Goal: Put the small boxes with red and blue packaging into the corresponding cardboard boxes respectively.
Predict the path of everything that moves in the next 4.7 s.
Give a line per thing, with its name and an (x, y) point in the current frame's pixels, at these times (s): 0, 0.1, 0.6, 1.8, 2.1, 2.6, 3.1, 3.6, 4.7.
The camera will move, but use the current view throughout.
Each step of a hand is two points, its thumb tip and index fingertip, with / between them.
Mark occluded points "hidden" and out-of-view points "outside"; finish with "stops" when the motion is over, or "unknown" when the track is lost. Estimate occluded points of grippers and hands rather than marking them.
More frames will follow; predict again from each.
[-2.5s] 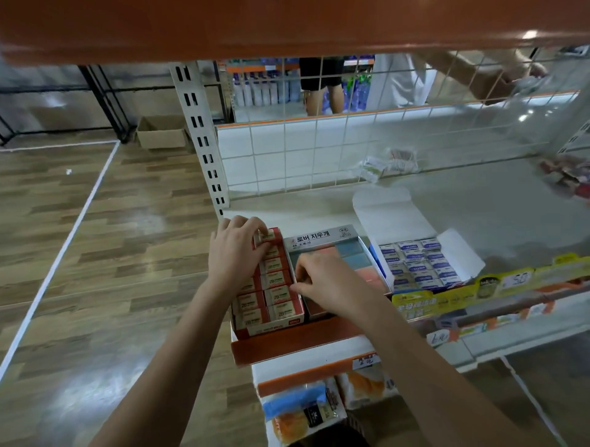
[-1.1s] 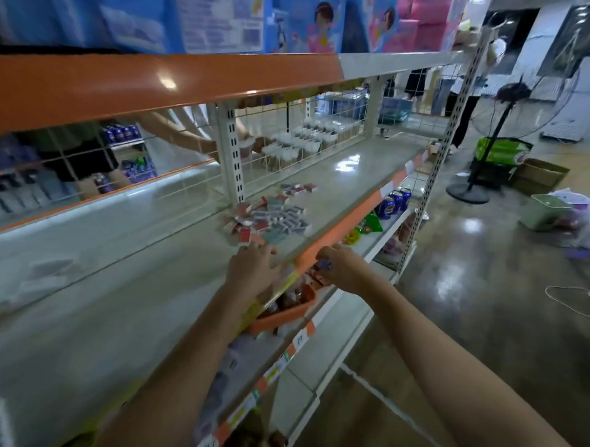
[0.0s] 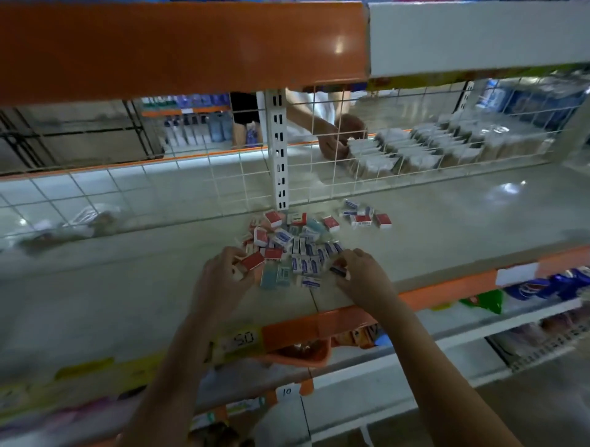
small red and white eraser box: (251, 263) (262, 266) (303, 301) outside outside outside outside outside outside
small blue and white eraser box: (338, 271) (338, 274) (333, 291) outside outside outside outside outside outside
left hand: (252, 269)/(245, 253) (262, 271)/(255, 259) (287, 283)/(294, 295) outside outside outside outside outside outside
right hand: (336, 271)/(335, 259) (336, 276)/(331, 263) (334, 295)/(328, 284) outside outside outside outside outside outside

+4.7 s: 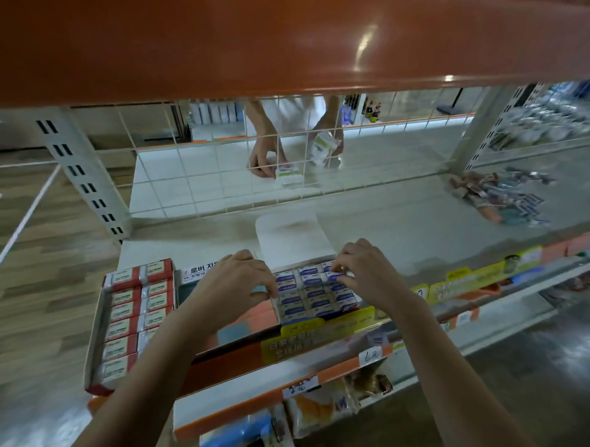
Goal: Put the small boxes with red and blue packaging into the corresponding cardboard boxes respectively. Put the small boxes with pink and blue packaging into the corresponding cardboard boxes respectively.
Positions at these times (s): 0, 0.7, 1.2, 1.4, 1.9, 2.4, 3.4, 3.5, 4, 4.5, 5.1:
pink eraser: (491, 215) (491, 215) (491, 215) (491, 215) (489, 214) (487, 214) (551, 223) (550, 233) (450, 328) (325, 321) (246, 284)
small blue and white eraser box: hidden hidden hidden hidden hidden (533, 199) (545, 214) (539, 221) (447, 292) (329, 285) (295, 282)
left hand: (274, 288)/(280, 289) (333, 251)/(335, 245) (504, 270)/(494, 245) (547, 265)/(528, 243) (495, 216)/(486, 215) (487, 214)/(491, 205) (537, 232)/(549, 216) (537, 242)/(547, 225) (445, 338)/(436, 317) (320, 334)/(315, 310) (243, 295)/(239, 274)
right hand: (333, 272)/(328, 263) (357, 253)/(354, 240) (518, 277)/(523, 256) (578, 274)/(576, 258) (582, 232)/(576, 217) (539, 198)/(541, 195) (549, 216)/(538, 206) (545, 223)/(533, 215) (453, 292)/(439, 280) (336, 282)/(321, 274) (294, 282)/(286, 275)

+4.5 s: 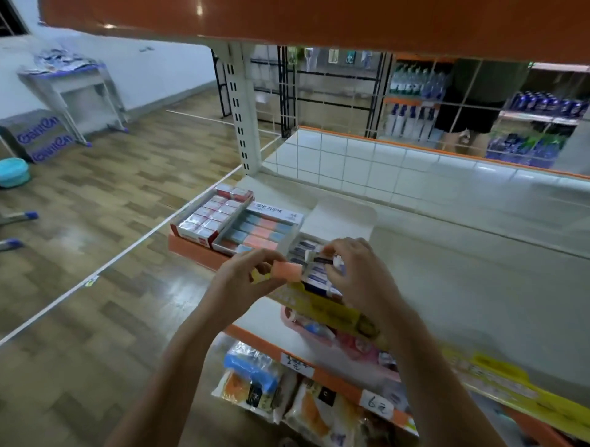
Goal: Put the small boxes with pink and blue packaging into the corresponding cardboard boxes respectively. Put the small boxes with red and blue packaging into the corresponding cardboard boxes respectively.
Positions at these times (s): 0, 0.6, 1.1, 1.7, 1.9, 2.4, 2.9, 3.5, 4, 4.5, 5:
pink eraser: (287, 271) (264, 220) (244, 223) (225, 236) (223, 238) (228, 242) stops
small blue and white eraser box: (322, 261) (307, 248) (302, 257) hidden hidden hidden hidden hidden hidden hidden hidden
left hand: (283, 283)/(287, 260) (263, 229)/(265, 211) (241, 232)/(248, 216) (230, 239)/(237, 229) (226, 235)/(234, 231) (232, 240)/(233, 238) (295, 215)/(311, 206) outside outside outside outside
right hand: (328, 261)/(321, 248) (305, 247)/(305, 239) (302, 257)/(303, 247) (277, 235)/(289, 234) (278, 236)/(289, 233) (279, 238)/(291, 234) (310, 234)/(320, 224) outside outside outside outside

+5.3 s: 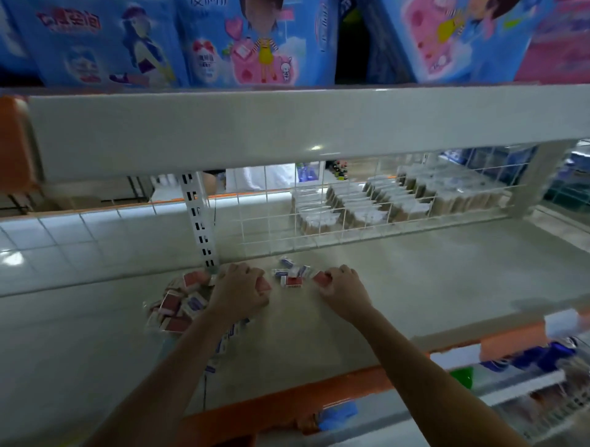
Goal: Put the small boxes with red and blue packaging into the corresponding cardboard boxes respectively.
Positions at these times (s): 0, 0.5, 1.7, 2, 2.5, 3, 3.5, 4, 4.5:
small red and white eraser box: (263, 286) (269, 305) (185, 352) outside hidden hidden outside outside outside
small red and white eraser box: (322, 279) (304, 292) (224, 339) (57, 393) outside outside outside outside outside
left hand: (269, 291)/(262, 269) (273, 301)/(263, 302) (192, 363)/(190, 334) outside unknown
right hand: (321, 283)/(326, 273) (312, 293)/(302, 287) (224, 356)/(220, 335) (59, 416)/(46, 390) outside outside outside outside outside

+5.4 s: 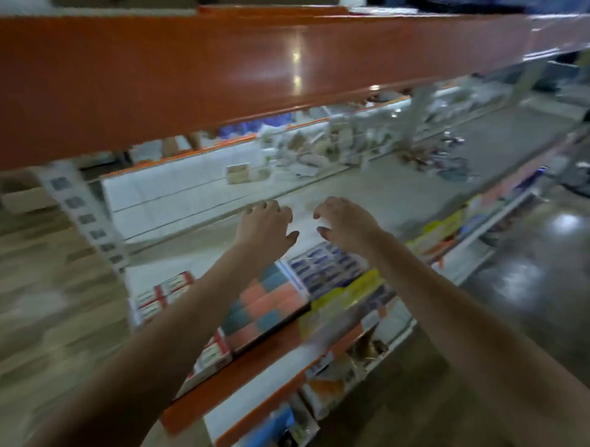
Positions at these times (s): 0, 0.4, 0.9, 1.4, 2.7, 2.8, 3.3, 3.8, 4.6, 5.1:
small red and white eraser box: hidden hidden hidden (427, 164) (452, 169) (456, 173) (469, 223) (449, 282) (380, 315) (304, 275)
small blue and white eraser box: hidden hidden (488, 172) (470, 174) (476, 162) (474, 163) (476, 205) (461, 264) (393, 271) (329, 258)
left hand: (298, 227)/(289, 213) (451, 210)/(435, 195) (456, 187)/(443, 178) (426, 173)/(421, 159) (451, 173)/(448, 163) (457, 179)/(453, 167) (470, 232)/(468, 217) (452, 291)/(440, 272) (391, 317)/(374, 306) (311, 279)/(300, 259)
right hand: (317, 223)/(314, 210) (463, 216)/(461, 201) (491, 192)/(484, 183) (474, 174)/(470, 173) (476, 165)/(470, 158) (473, 166)/(469, 160) (469, 208)/(469, 200) (450, 270)/(454, 258) (391, 274)/(383, 266) (327, 259)/(320, 252)

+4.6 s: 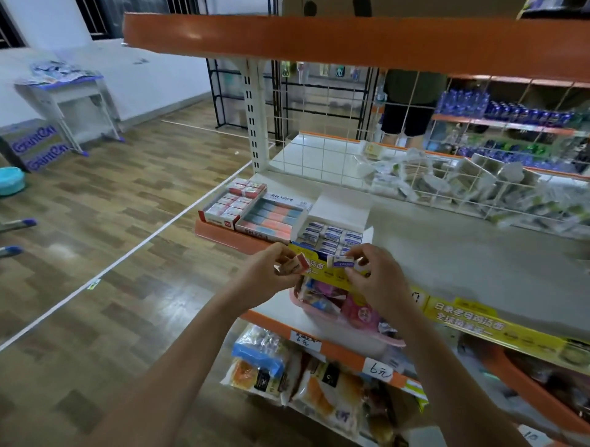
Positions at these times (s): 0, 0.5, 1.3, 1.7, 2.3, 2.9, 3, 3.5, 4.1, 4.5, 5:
small red and white eraser box: (294, 265) (297, 220) (261, 204) (240, 198) hidden hidden hidden hidden hidden hidden hidden
small blue and white eraser box: (342, 262) (333, 235) (326, 238) hidden hidden hidden hidden hidden hidden hidden hidden
left hand: (300, 276)/(298, 259) (297, 226)/(306, 211) (259, 209)/(269, 196) (240, 200)/(245, 192) (267, 185)/(276, 180) (517, 292)/(519, 277) (575, 321)/(573, 302) outside outside outside outside
right hand: (345, 268)/(344, 255) (334, 238)/(336, 230) (326, 242)/(331, 235) (304, 218)/(312, 221) (299, 213)/(305, 215) (533, 316)/(554, 305) outside outside outside outside outside

